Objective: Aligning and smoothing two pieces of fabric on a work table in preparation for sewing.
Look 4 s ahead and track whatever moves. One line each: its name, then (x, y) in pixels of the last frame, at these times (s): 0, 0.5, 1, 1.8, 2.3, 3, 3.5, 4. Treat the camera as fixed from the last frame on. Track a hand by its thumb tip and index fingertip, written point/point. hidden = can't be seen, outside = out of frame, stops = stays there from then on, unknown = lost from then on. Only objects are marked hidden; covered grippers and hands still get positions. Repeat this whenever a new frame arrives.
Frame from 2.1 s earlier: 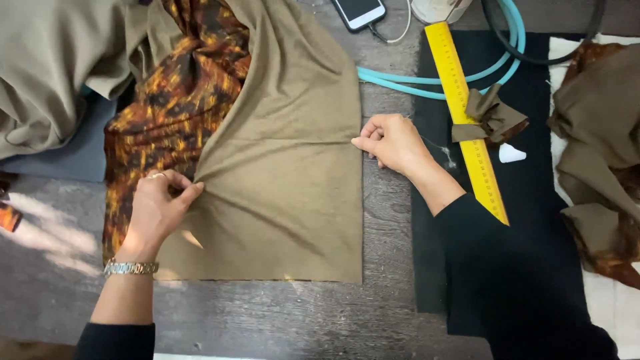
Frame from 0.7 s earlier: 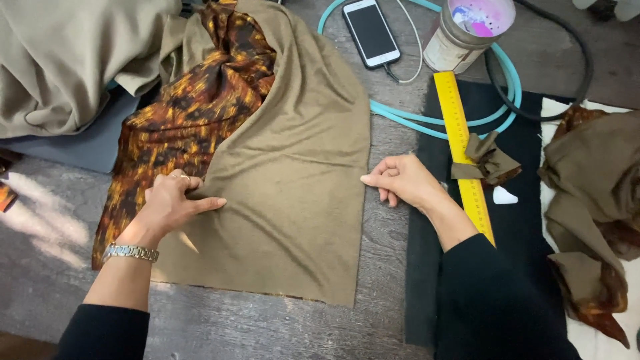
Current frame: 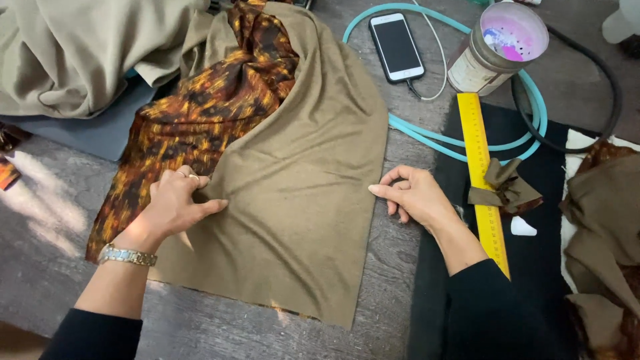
olive fabric piece with orange-patterned side: (270, 178) (271, 177) (277, 173) (285, 164) stops
left hand: (222, 208)/(207, 196) (225, 208)/(203, 199) (254, 220)/(247, 200) (336, 258)/(338, 252) (351, 261)/(346, 259) (357, 282)/(354, 281) (344, 293)/(341, 291) (330, 282)/(325, 284)

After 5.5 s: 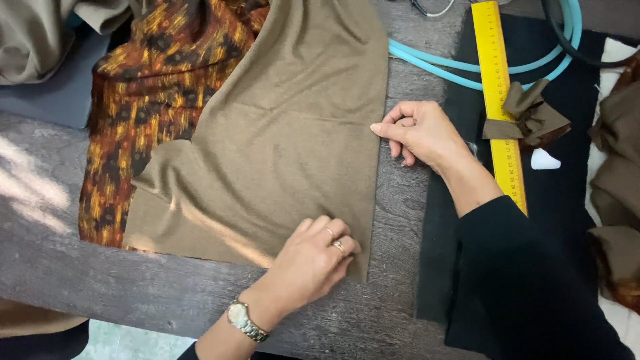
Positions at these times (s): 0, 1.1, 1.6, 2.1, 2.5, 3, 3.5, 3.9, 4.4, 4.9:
olive fabric piece with orange-patterned side: (264, 118) (255, 118) (260, 114) (263, 117) (263, 119) (251, 124) (248, 121) (259, 116) (259, 119) (252, 117)
left hand: (350, 257)/(352, 252) (230, 199)/(232, 193) (199, 122)/(188, 111) (202, 138)/(194, 131) (169, 153)/(157, 144) (154, 193)/(144, 186) (152, 166)/(138, 147) (230, 50)/(240, 60) (242, 36)/(250, 59) (210, 60)/(206, 60)
right hand: (373, 128)/(383, 135) (374, 126)/(380, 129) (388, 116)/(388, 117) (374, 180)/(371, 171) (349, 206)/(360, 172) (335, 213)/(349, 176) stops

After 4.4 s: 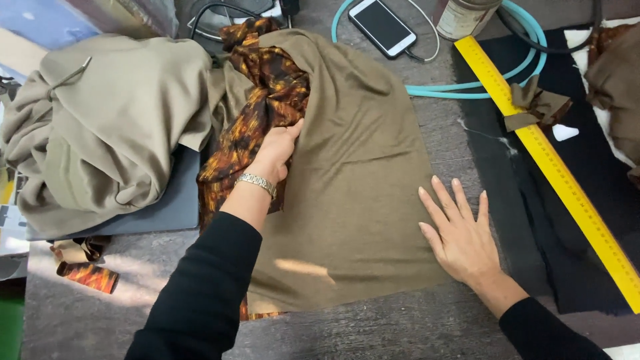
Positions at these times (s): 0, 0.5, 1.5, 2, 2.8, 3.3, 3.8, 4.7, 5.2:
olive fabric piece with orange-patterned side: (328, 174) (323, 174) (324, 174) (319, 177) (325, 177) (356, 179) (377, 173) (385, 174) (350, 181)
left hand: (305, 119)/(308, 133) (283, 143)/(278, 144) (296, 177)/(279, 180) (373, 219)/(366, 183) (312, 242)/(308, 219) (472, 283)/(451, 267) (460, 273)/(456, 271) (475, 275)/(469, 274) (391, 235)/(395, 228)
right hand: (421, 225)/(420, 192) (420, 226)/(419, 193) (394, 183)/(404, 152) (388, 195)/(393, 162) (457, 204)/(457, 177) (469, 211)/(471, 210) (481, 212)/(484, 213) (481, 212)/(483, 213) (479, 207)/(479, 206)

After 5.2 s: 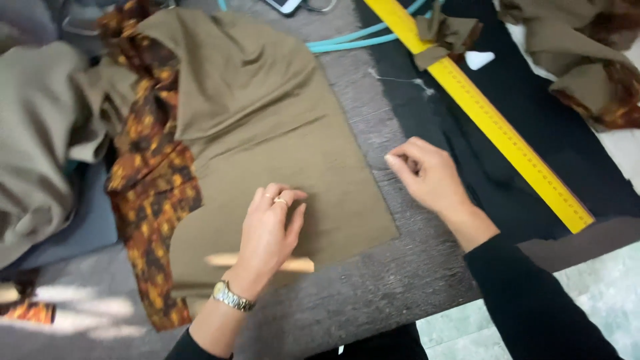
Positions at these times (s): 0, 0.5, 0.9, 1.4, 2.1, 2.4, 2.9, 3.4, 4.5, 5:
left hand: (301, 207)/(303, 199) (175, 254)/(169, 253) (188, 292)/(170, 301) (182, 301)/(164, 294) (230, 279)/(190, 249) (220, 228)/(190, 197) (188, 221)/(152, 193) (206, 269)/(174, 237) (184, 283)/(140, 261) (234, 242)/(197, 211)
right hand: (389, 159)/(389, 158) (323, 194)/(321, 157) (315, 200)/(316, 160) (316, 199)/(316, 161) (304, 215)/(304, 176) (278, 182)/(277, 147) (329, 153)/(330, 118) (324, 196)/(322, 160) (361, 193)/(361, 155) (335, 201)/(336, 162)

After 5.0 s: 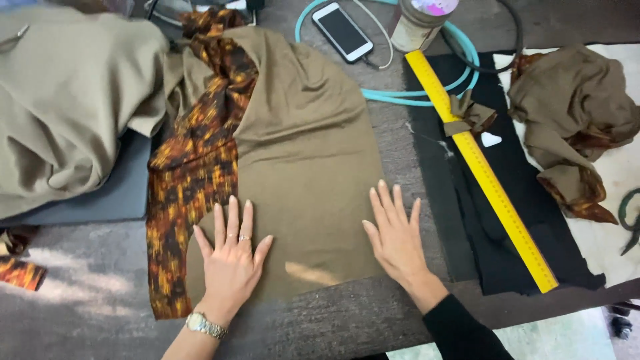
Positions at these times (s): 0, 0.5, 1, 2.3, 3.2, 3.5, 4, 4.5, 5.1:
left hand: (272, 238)/(250, 203) (400, 267)/(380, 257) (395, 261)/(391, 259) (393, 265)/(395, 264) (338, 234)/(327, 192) (323, 212)/(310, 175) (281, 212)/(260, 172) (287, 235)/(269, 195) (229, 255)/(207, 217)
right hand: (367, 222)/(374, 190) (430, 204)/(428, 201) (431, 205)/(431, 203) (428, 206)/(429, 204) (429, 202)/(426, 202) (358, 184)/(357, 158) (351, 190)/(358, 159) (334, 205)/(338, 172) (359, 207)/(365, 175)

